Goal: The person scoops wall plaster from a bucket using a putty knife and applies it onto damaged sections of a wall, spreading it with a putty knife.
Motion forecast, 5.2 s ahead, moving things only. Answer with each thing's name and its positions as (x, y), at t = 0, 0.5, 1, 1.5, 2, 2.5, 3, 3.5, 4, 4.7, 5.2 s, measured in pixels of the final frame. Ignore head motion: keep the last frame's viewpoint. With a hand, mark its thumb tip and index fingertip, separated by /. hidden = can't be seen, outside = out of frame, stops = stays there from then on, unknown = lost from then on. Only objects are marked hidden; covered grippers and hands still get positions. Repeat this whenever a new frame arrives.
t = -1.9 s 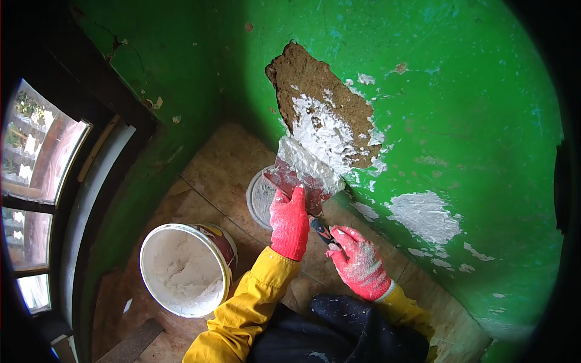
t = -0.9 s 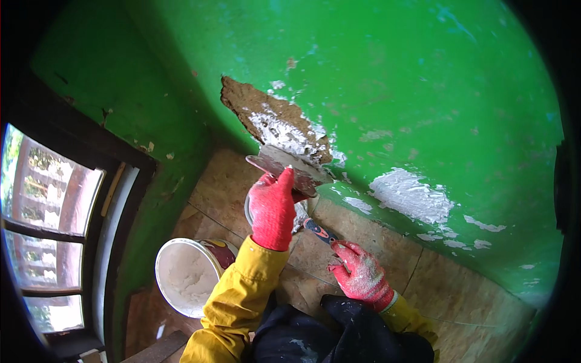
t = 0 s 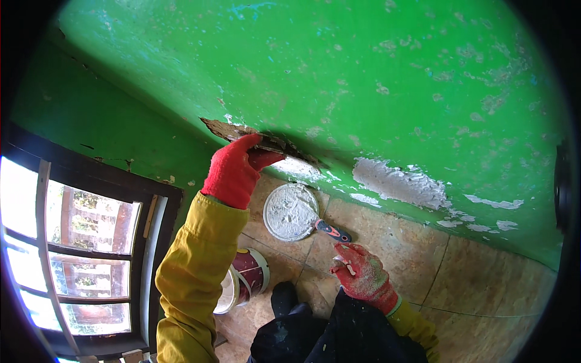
wide red plaster scraper: (277, 147) (273, 140) (261, 131) (238, 130) (244, 191) (283, 174) (299, 174) (292, 184) (287, 209) (259, 271) (277, 260)
left hand: (257, 151)/(259, 134) (243, 153)/(249, 122) (228, 134)/(226, 114) (193, 154)/(190, 125) (237, 190)/(247, 185) (293, 181)/(293, 174) (320, 185)/(317, 181) (305, 203)/(303, 194) (291, 223)/(291, 211) (274, 277)/(278, 264) (291, 268)/(292, 258)
right hand: (338, 268)/(336, 248) (338, 268)/(335, 248) (338, 269)/(336, 250) (335, 273)/(330, 253) (328, 280)/(323, 265) (335, 280)/(330, 264) (331, 281)/(327, 267) (335, 282)/(329, 267) (350, 280)/(344, 266) (347, 245)/(339, 227) (344, 239)/(346, 220)

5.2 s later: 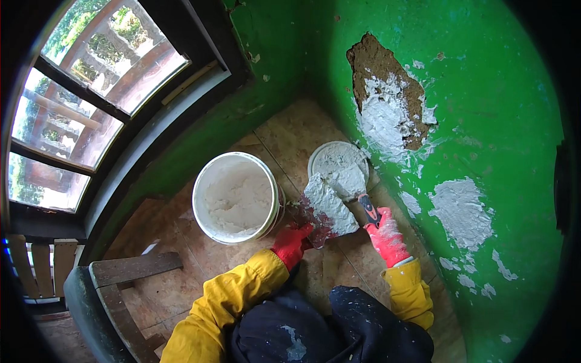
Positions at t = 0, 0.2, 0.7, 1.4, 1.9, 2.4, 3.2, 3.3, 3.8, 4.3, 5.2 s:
wide red plaster scraper: (323, 212) (322, 209) (329, 200) (338, 198) (328, 182) (327, 180) stops
putty knife with black and orange handle: (362, 197) (374, 192) (378, 195) (369, 189) (395, 203) (225, 184) hidden hidden hidden hidden (251, 185)
white and maroon plaster bucket: (237, 198) (237, 198) (237, 198) (237, 198) (237, 198) (237, 198) (251, 210) (253, 209) (256, 210) (255, 197) (263, 194)
left hand: (312, 225)/(314, 215) (311, 223)/(314, 215) (315, 210)/(321, 205) (328, 209)/(336, 204) (337, 193)/(337, 194) (198, 230)/(211, 233) (223, 180)/(225, 171) (222, 181)/(225, 171) (228, 178)/(230, 168) (223, 170)/(224, 159) (233, 166)/(236, 152)
right hand: (368, 225)/(378, 210) (380, 225)/(384, 213) (380, 228)/(390, 207) (364, 232)/(375, 214) (400, 241)/(411, 222) (268, 192)/(272, 186) (239, 188)/(241, 185) (240, 191)/(242, 188) (264, 202)/(266, 196) (272, 213)/(278, 209) (258, 191)/(268, 194)

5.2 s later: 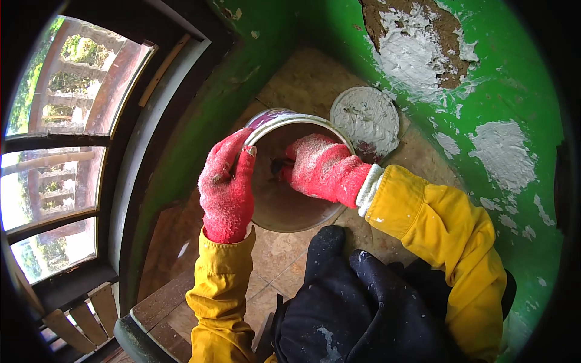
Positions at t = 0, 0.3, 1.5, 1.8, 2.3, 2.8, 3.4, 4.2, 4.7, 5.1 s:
wide red plaster scraper: (370, 139) (370, 139) (370, 139) (370, 139) (358, 149) (386, 146) (408, 142) (399, 146) (382, 110) (372, 89)
putty knife with black and orange handle: (278, 167) (292, 164) (399, 136) (421, 134) (425, 141) (444, 134) (449, 156) (418, 161) (403, 163) (389, 156)
white and maroon plaster bucket: (294, 172) (303, 167) (267, 144) stops
left hand: (250, 151)/(249, 133) (278, 148)/(277, 126) (213, 115)/(219, 113) (346, 198)/(344, 182) (341, 158)/(339, 162) (356, 154)/(352, 144) (374, 144)/(377, 131) (368, 149)/(373, 138) (354, 122)/(355, 111) (348, 106)/(347, 99)
right hand: (285, 169)/(296, 167) (296, 164)/(297, 155) (436, 155)/(422, 141) (450, 157)/(442, 147) (450, 176)/(442, 153) (454, 172)/(459, 145) (444, 165)/(452, 146) (427, 172)/(435, 157) (406, 183)/(410, 161) (394, 173)/(397, 154)

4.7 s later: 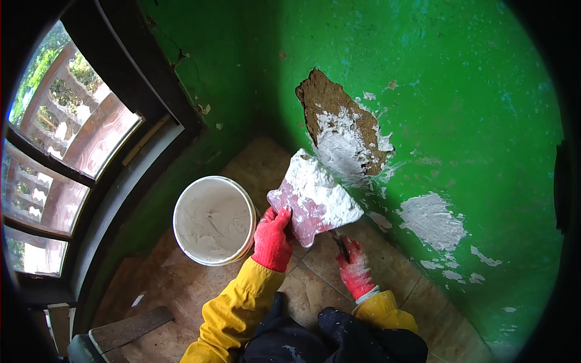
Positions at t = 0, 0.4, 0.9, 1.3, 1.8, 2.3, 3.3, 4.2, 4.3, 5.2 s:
wide red plaster scraper: (312, 198) (307, 179) (339, 189) (351, 188) (363, 171) (381, 153) (406, 144) (365, 170) (370, 166) (350, 163)
putty knife with black and orange handle: (338, 240) (327, 234) (326, 232) (325, 230) stops
left hand: (287, 208)/(290, 199) (285, 194)/(286, 187) (319, 209)/(319, 208) (346, 205)/(339, 207) (370, 197)/(361, 190) (371, 218)/(364, 210) (368, 220)/(366, 215) (360, 219)/(362, 218) (360, 219)/(362, 218) (348, 219)/(352, 219)
right hand: (340, 257)/(344, 238) (331, 248)/(334, 232) (340, 240)/(337, 227) (359, 230)/(356, 214) (385, 204)/(386, 186) (406, 173)/(409, 159) (432, 172)/(432, 159) (384, 193)/(384, 179) (389, 190)/(389, 176) (367, 184)/(366, 172)

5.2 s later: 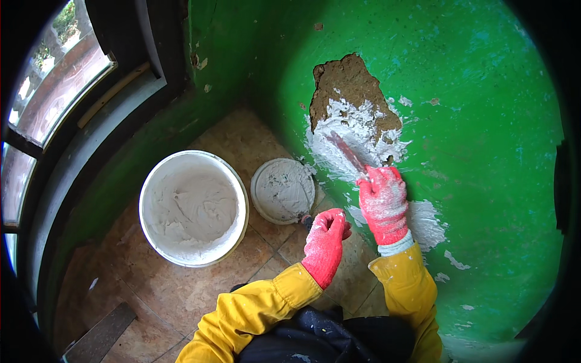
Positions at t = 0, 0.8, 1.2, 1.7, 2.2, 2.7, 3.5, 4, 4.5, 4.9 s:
wide red plaster scraper: (350, 156) (409, 138) (415, 137) (428, 143) (436, 155) (430, 158) (412, 155) (403, 170) (385, 164) (407, 168)
left hand: (340, 214)/(341, 214) (375, 205)/(374, 200) (387, 208)/(386, 201) (385, 204)/(383, 197) (385, 206)/(384, 200) (380, 204)/(379, 200) (372, 206)/(371, 202) (366, 205)/(367, 201) (372, 189)/(367, 179) (428, 214)/(408, 183)
right hand: (365, 181)/(368, 170) (432, 163)/(434, 157) (446, 161)/(450, 154) (455, 174)/(460, 165) (456, 194)/(458, 187) (449, 201)/(451, 192) (433, 188)/(437, 180) (414, 206)/(421, 199) (397, 196)/(403, 187) (418, 201)/(418, 199)

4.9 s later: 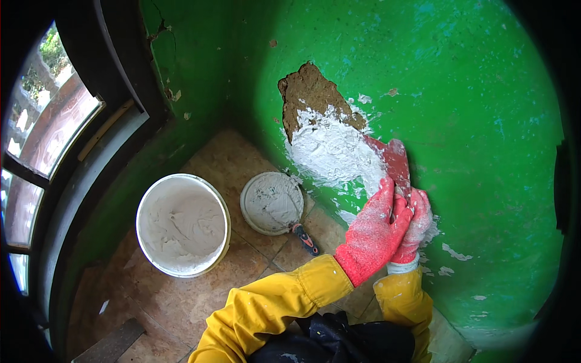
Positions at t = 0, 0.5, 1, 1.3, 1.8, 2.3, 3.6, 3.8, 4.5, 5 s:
wide red plaster scraper: (383, 165) (387, 183) (389, 193) (389, 196) (394, 194) (395, 202) (322, 219) (325, 221) (325, 227) (317, 215)
putty knife with black and orange handle: (296, 227) (296, 227) (296, 227) (296, 227) (296, 227) (296, 227) (296, 227) (296, 227) (296, 227) (287, 215)
left hand: (409, 209)/(386, 180) (409, 224)/(394, 196) (405, 233)/(394, 211) (403, 239)/(393, 214) (402, 251)/(397, 213) (397, 259)/(396, 223) (335, 236)/(330, 227) (305, 240)/(302, 237) (313, 234)/(313, 238) (303, 227)/(305, 236)
right hand: (400, 196)/(400, 194) (406, 211)/(406, 211) (399, 223)/(403, 223) (402, 227)/(404, 227) (405, 230)/(406, 229) (405, 237)/(408, 234) (338, 247)/(338, 240) (337, 252)/(339, 242) (333, 249)/(331, 240) (320, 242)/(317, 232)

